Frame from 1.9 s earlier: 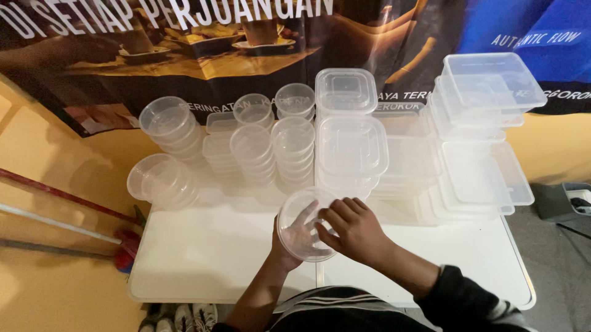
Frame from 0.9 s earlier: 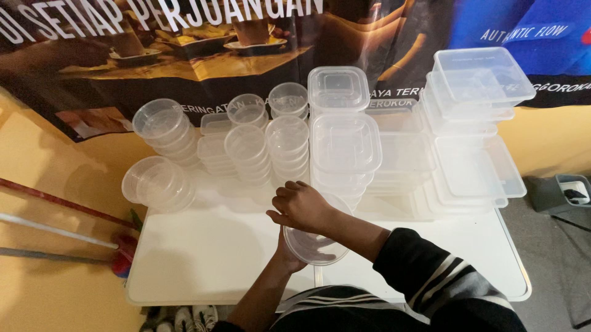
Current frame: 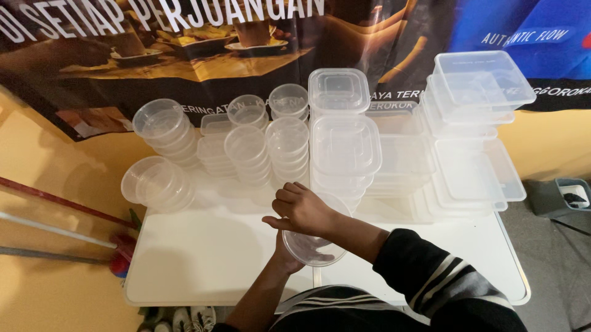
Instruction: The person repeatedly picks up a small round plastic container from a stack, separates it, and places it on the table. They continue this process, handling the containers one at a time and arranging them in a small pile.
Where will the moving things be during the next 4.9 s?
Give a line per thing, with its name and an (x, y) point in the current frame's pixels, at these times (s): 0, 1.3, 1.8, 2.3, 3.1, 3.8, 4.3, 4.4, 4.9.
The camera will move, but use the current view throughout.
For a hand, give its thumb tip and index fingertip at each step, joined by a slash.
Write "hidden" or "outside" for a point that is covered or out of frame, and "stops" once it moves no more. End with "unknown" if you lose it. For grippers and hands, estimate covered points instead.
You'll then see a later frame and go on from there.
clear round plastic bowl: (316, 231) (306, 227) (298, 228) (294, 238) (276, 236) (279, 246) (281, 243) (288, 244) (293, 254)
clear round plastic lid: (318, 230) (340, 245) (357, 247) (352, 251) (335, 252) (335, 257) (340, 253) (344, 251) (347, 249)
left hand: (296, 218)/(313, 208) (275, 210)/(314, 206) (265, 210)/(307, 203) (260, 216)/(307, 209) (242, 219)/(284, 212) (252, 227)/(277, 233) (266, 228)/(269, 238) (277, 237)/(270, 239) (281, 253)/(279, 251)
right hand: (268, 222)/(285, 214) (339, 243)/(344, 233) (374, 253)/(375, 243) (365, 262)/(373, 256) (349, 257)/(345, 230) (349, 263)/(348, 241) (338, 287)/(332, 252) (341, 285)/(337, 251) (343, 281)/(341, 249)

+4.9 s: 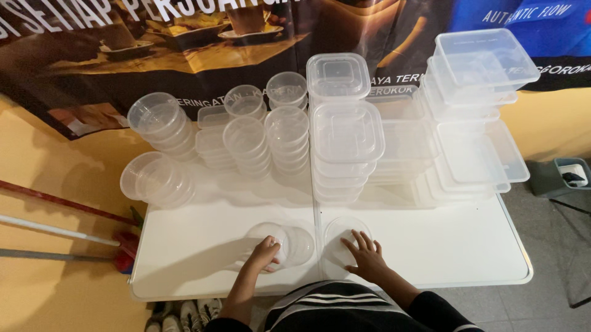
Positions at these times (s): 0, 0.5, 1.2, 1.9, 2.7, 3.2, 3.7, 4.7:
clear round plastic bowl: (150, 177) (150, 177) (150, 177) (147, 180) (268, 225) (293, 228) (306, 241) (328, 245)
clear round plastic lid: (145, 175) (145, 175) (145, 175) (143, 178) (269, 220) (294, 225) (307, 238) (330, 244)
left hand: (282, 244)/(280, 242) (278, 236)/(276, 240) (134, 196)/(139, 202) (138, 192)/(148, 200) (239, 222)/(238, 230) (257, 217)/(274, 214) (278, 217)/(310, 216) (295, 213)/(336, 220)
right hand: (345, 270)/(341, 238) (345, 270)/(342, 239) (339, 242)/(340, 239) (330, 250)/(330, 247) (316, 211)/(306, 209) (318, 210)/(314, 207) (315, 219)/(314, 200) (283, 218)/(303, 220)

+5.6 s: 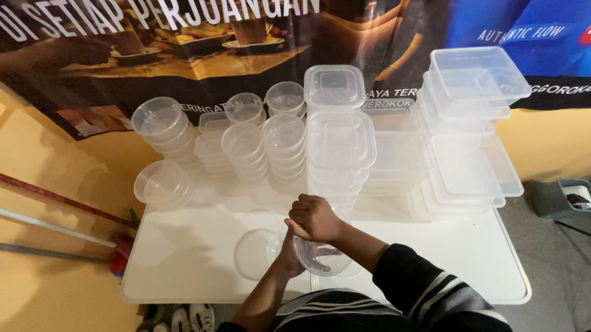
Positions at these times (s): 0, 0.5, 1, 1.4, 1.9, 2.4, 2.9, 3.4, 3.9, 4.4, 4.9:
clear round plastic bowl: (322, 244) (316, 243) (311, 240) (310, 241) (298, 235) (284, 227) (279, 224) (282, 224) (278, 229) (275, 236) (277, 237)
clear round plastic lid: (324, 241) (325, 243) (327, 248) (328, 248) (334, 244) (337, 238) (337, 244) (335, 238) (342, 242) stops
left hand: (290, 215)/(328, 219) (287, 220)/(324, 226) (280, 220)/(317, 218) (279, 220)/(317, 216) (265, 216)/(304, 209) (253, 214)/(291, 201) (244, 213)/(286, 196) (247, 216)/(287, 198) (246, 220)/(282, 205) (243, 226)/(277, 213) (244, 227)/(280, 215)
right hand: (287, 220)/(302, 223) (302, 221)/(313, 224) (318, 225)/(325, 226) (320, 225)/(325, 227) (343, 231)/(348, 231) (358, 237)/(363, 236) (355, 256)/(364, 249) (354, 230)/(352, 212) (365, 237)/(367, 220) (363, 244)/(366, 228) (356, 249)/(366, 231)

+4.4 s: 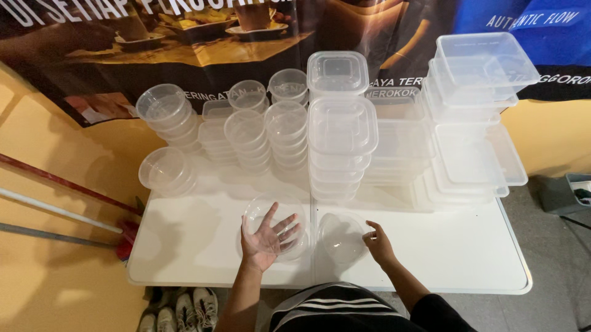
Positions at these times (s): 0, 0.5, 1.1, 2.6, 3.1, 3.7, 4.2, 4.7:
clear round plastic bowl: (274, 225) (276, 226) (283, 232) (288, 238) stops
clear round plastic bowl: (166, 171) (166, 171) (166, 171) (166, 171) (166, 171) (158, 164) (158, 164) (235, 190)
clear round plastic lid: (163, 168) (163, 168) (163, 168) (163, 168) (163, 168) (155, 162) (155, 162) (234, 186)
left hand: (242, 214)/(277, 203) (244, 215)/(280, 204) (254, 216)/(288, 209) (266, 230)/(258, 219) (174, 185)/(184, 190) (156, 178)/(170, 184) (158, 179)/(162, 180) (210, 197)/(214, 204)
right hand: (363, 235)/(367, 220) (356, 241)/(366, 223) (340, 230)/(342, 216) (309, 234)/(313, 213) (324, 229)/(324, 218) (328, 233)/(326, 229) (329, 235)/(328, 231) (317, 220)/(310, 215)

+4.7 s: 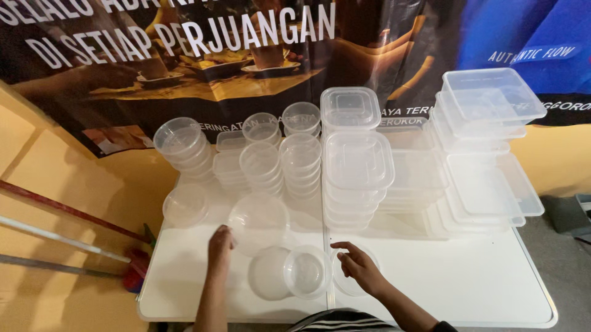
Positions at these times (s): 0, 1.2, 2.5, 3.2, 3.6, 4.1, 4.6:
clear round plastic bowl: (260, 226) (331, 265) (344, 273) (335, 271) (329, 268) (326, 269) (297, 258)
clear round plastic lid: (259, 221) (333, 263) (346, 271) (343, 270) (351, 274) (352, 277) (366, 282)
left hand: (229, 230)/(232, 237) (311, 245)/(333, 234) (343, 278)/(340, 240) (347, 275)/(341, 245) (304, 244)/(344, 247) (303, 238)/(344, 241) (265, 232)/(306, 224)
right hand: (340, 253)/(331, 248) (328, 243)/(324, 225) (299, 244)/(318, 245) (314, 238)/(323, 243) (347, 238)/(348, 243) (352, 246)/(355, 249) (395, 287)/(398, 282)

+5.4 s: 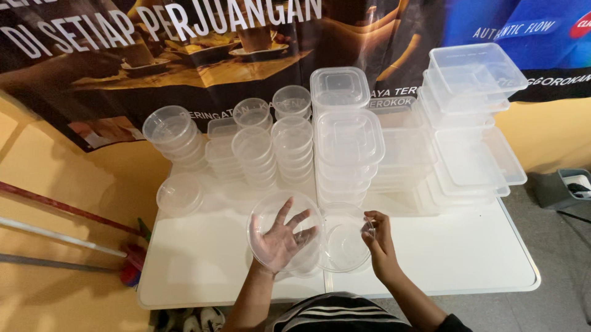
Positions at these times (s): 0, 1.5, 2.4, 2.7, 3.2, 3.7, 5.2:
clear round plastic bowl: (285, 233) (292, 234) (305, 239) (303, 249) (303, 251) stops
left hand: (253, 213)/(293, 199) (264, 217)/(296, 210) (278, 222)/(297, 217) (278, 238)/(276, 247) (283, 245)/(276, 254) (284, 246)/(278, 254) (185, 210)/(180, 204)
right hand: (364, 233)/(366, 217) (370, 236)/(370, 227) (332, 231)/(325, 220) (326, 242)/(322, 232) (322, 248)/(323, 229) (322, 249)/(324, 229) (339, 234)/(344, 222)

